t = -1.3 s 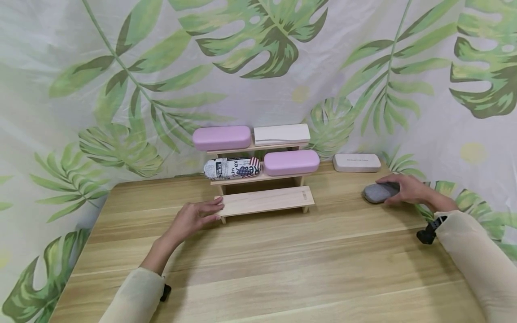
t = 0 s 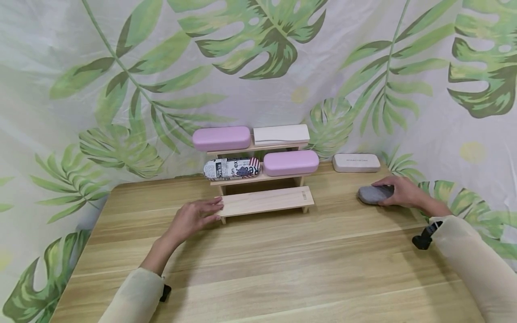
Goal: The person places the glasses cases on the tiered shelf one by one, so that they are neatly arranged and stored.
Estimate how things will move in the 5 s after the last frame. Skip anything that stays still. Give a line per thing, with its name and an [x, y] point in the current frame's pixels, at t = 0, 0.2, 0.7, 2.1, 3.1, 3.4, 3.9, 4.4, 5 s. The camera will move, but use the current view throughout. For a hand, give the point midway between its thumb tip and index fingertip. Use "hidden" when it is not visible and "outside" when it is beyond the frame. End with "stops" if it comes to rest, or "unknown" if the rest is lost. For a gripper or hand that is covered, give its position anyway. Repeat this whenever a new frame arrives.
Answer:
gray oval glasses case: [380, 195] [380, 195] [377, 195] [363, 192] [337, 193] [327, 196] [313, 198] [298, 198] [280, 199]
left hand: [213, 211] [213, 211] [211, 210] [206, 203] stops
right hand: [363, 194] [363, 193] [361, 194] [347, 191] [321, 194] [313, 196] [297, 198] [282, 199] [264, 199]

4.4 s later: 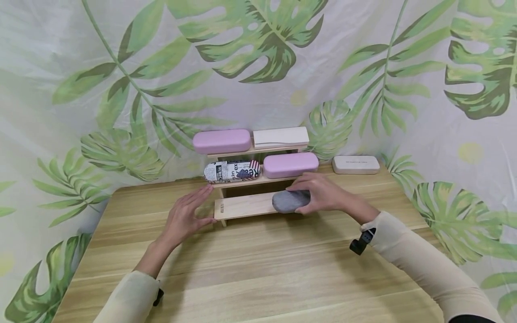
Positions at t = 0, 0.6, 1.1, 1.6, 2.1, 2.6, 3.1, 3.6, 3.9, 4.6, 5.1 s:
gray oval glasses case: [298, 200] [280, 201] [269, 201] [259, 200] [251, 202] [245, 203] [240, 205] [238, 205] stops
right hand: [282, 201] [265, 201] [252, 200] [243, 200] [236, 202] [229, 203] [224, 204] stops

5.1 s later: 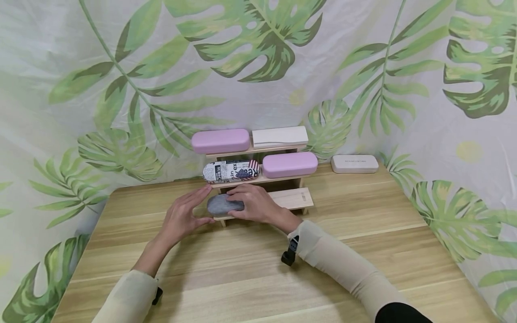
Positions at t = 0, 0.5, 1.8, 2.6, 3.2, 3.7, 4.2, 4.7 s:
right hand: [219, 205] [225, 205] [274, 196] [310, 179] [329, 167] [333, 165] stops

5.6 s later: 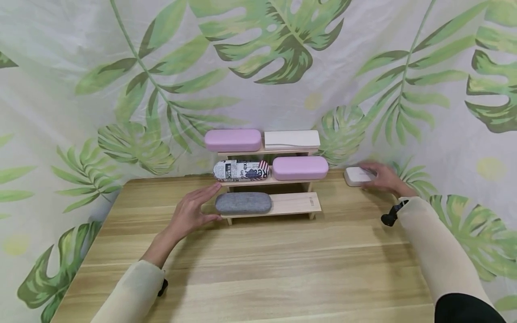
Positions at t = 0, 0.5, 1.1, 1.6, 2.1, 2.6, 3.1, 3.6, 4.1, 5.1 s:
white rounded glasses case with lettering: [367, 176] [369, 181] [369, 188] [366, 192] [364, 194] [360, 194] [350, 196] [339, 199] [331, 200] [313, 201]
right hand: [349, 176] [354, 181] [354, 189] [352, 192] [350, 193] [345, 194] [338, 196] [328, 199] [318, 201] [300, 202]

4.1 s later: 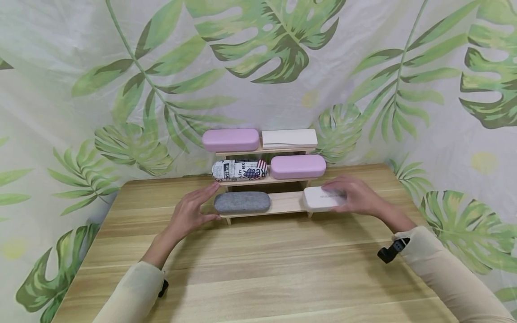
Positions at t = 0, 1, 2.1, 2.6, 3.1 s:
white rounded glasses case with lettering: [329, 198] [311, 199] [301, 199] stops
right hand: [316, 199] [298, 201] [288, 202] stops

